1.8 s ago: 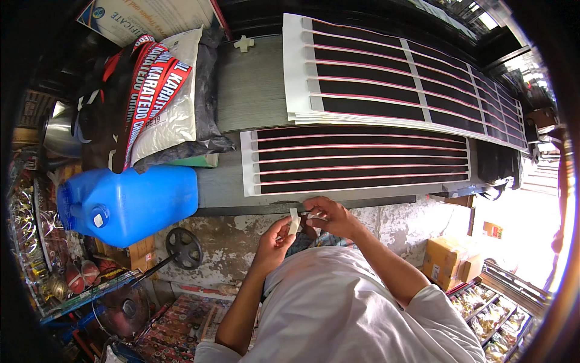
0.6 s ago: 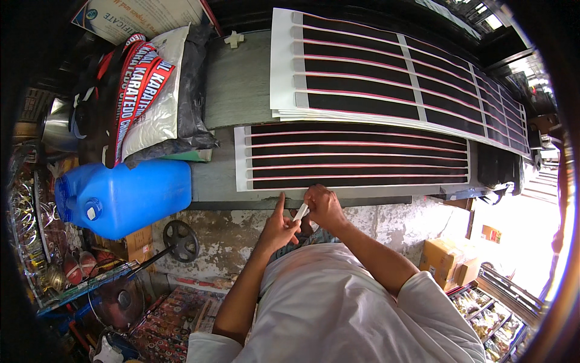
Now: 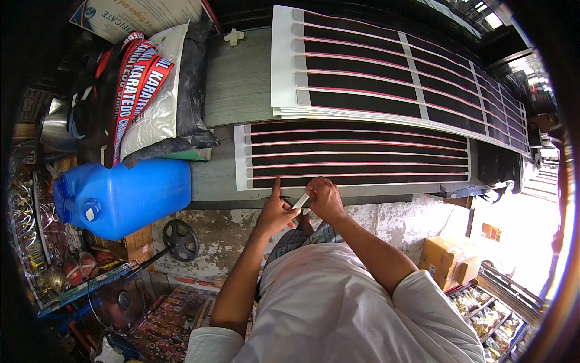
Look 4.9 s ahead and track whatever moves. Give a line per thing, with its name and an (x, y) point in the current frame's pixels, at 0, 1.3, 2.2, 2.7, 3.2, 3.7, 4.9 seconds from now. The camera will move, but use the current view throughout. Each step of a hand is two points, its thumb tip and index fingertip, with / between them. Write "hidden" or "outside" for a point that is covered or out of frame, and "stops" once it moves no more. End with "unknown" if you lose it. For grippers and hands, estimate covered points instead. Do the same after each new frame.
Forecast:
roll of masking tape: (298, 205) (305, 191) (315, 183) (311, 181) (308, 195) (309, 200) (307, 200)
left hand: (299, 210)/(274, 179) (311, 202)/(314, 202) (321, 193)/(326, 194) (317, 190)/(322, 190) (313, 183)/(316, 203) (309, 191)/(315, 212) (309, 188)/(311, 208)
right hand: (314, 192)/(311, 190) (302, 124)/(299, 115) (313, 117)/(309, 101) (308, 117)/(307, 102) (310, 112)/(312, 100) (310, 111)/(313, 104) (311, 169)/(315, 164)

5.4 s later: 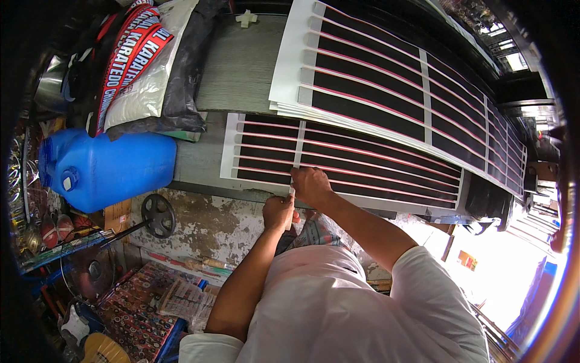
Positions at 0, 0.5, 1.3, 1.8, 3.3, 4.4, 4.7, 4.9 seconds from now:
roll of masking tape: (291, 205) (297, 206) (306, 208) (183, 169) stops
left hand: (293, 190)/(293, 209) (295, 191)/(293, 203) (308, 211)/(305, 208) (193, 174)/(182, 160) (284, 181)/(285, 177) (285, 183)/(288, 176) (285, 182)/(288, 176) (268, 175)/(270, 165)
right hand: (294, 186)/(297, 179) (288, 195)/(283, 184) (294, 186)/(294, 179) (313, 221)/(320, 222) (305, 185)/(301, 177) stops

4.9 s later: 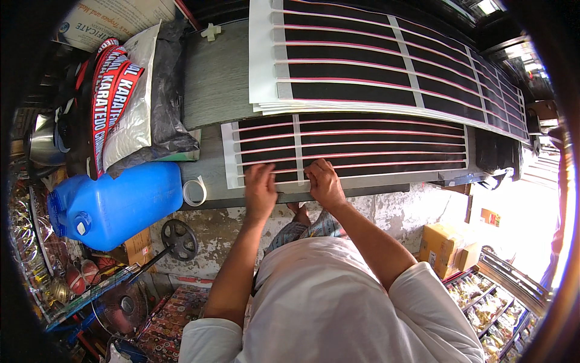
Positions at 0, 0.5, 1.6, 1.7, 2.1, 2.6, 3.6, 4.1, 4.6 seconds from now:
left hand: (273, 176)/(273, 165) (241, 184)/(243, 176) (293, 177)/(295, 173) (294, 175)/(295, 172) (293, 176)/(295, 172) (253, 178)/(253, 168) (243, 185)/(243, 178) stops
right hand: (312, 174)/(308, 171) (307, 175)/(304, 171) (311, 174)/(308, 170) (311, 174)/(308, 170) (311, 174)/(307, 172) (315, 178)/(310, 172) (306, 177)/(300, 173) (306, 178)/(301, 172) (302, 181)/(302, 171)

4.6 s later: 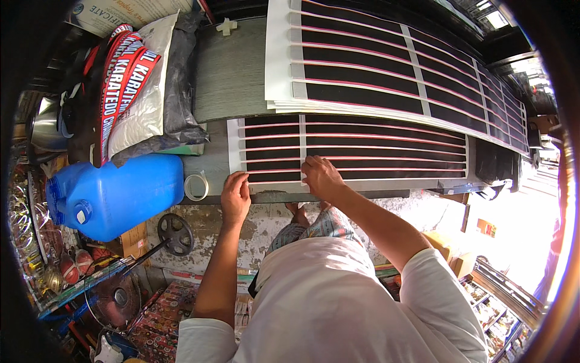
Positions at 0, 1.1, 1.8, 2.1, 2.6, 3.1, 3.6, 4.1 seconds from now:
left hand: (246, 182)/(246, 175) (255, 173)/(250, 161) (262, 176)/(255, 161) (263, 186)/(255, 164) (274, 191)/(266, 166) (289, 189)/(278, 166) (265, 174)/(259, 160) (271, 178)/(263, 164)
right hand: (305, 181)/(305, 172) (317, 167)/(312, 160) (321, 171)/(316, 163) (308, 183)/(302, 169) (297, 188)/(298, 168) (320, 183)/(319, 166) (337, 180)/(335, 163) (335, 184)/(330, 169)

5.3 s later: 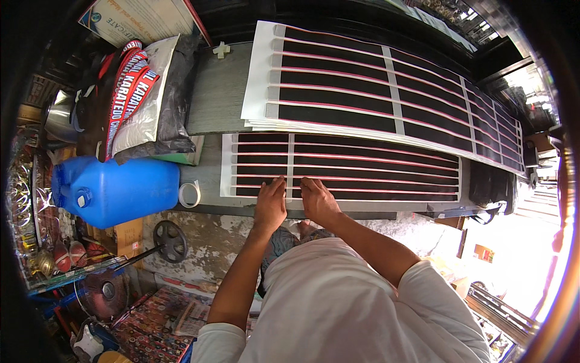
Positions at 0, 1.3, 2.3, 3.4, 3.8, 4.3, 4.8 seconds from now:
right hand: (305, 197)/(301, 187) (291, 187)/(291, 179) (308, 192)/(303, 187) (295, 191)/(289, 188) (295, 190)/(290, 188) (294, 185)/(295, 178) (293, 186)/(294, 178)

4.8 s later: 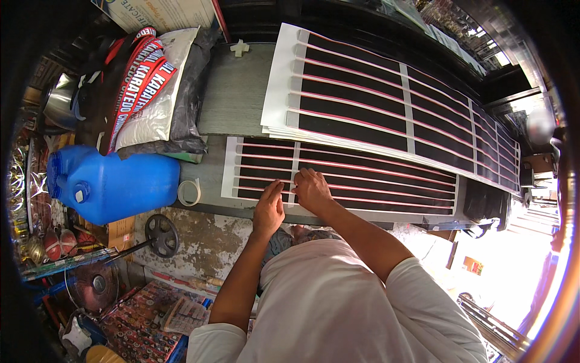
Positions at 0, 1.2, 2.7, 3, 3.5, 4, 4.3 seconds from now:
left hand: (280, 197)/(281, 184) (252, 181)/(247, 168) (246, 183)/(241, 168) stops
right hand: (294, 190)/(296, 183) (308, 191)/(299, 179) (311, 196)/(305, 182) (310, 193)/(304, 183) (292, 180)/(290, 176) (294, 182)/(294, 178) (290, 179)/(291, 176)

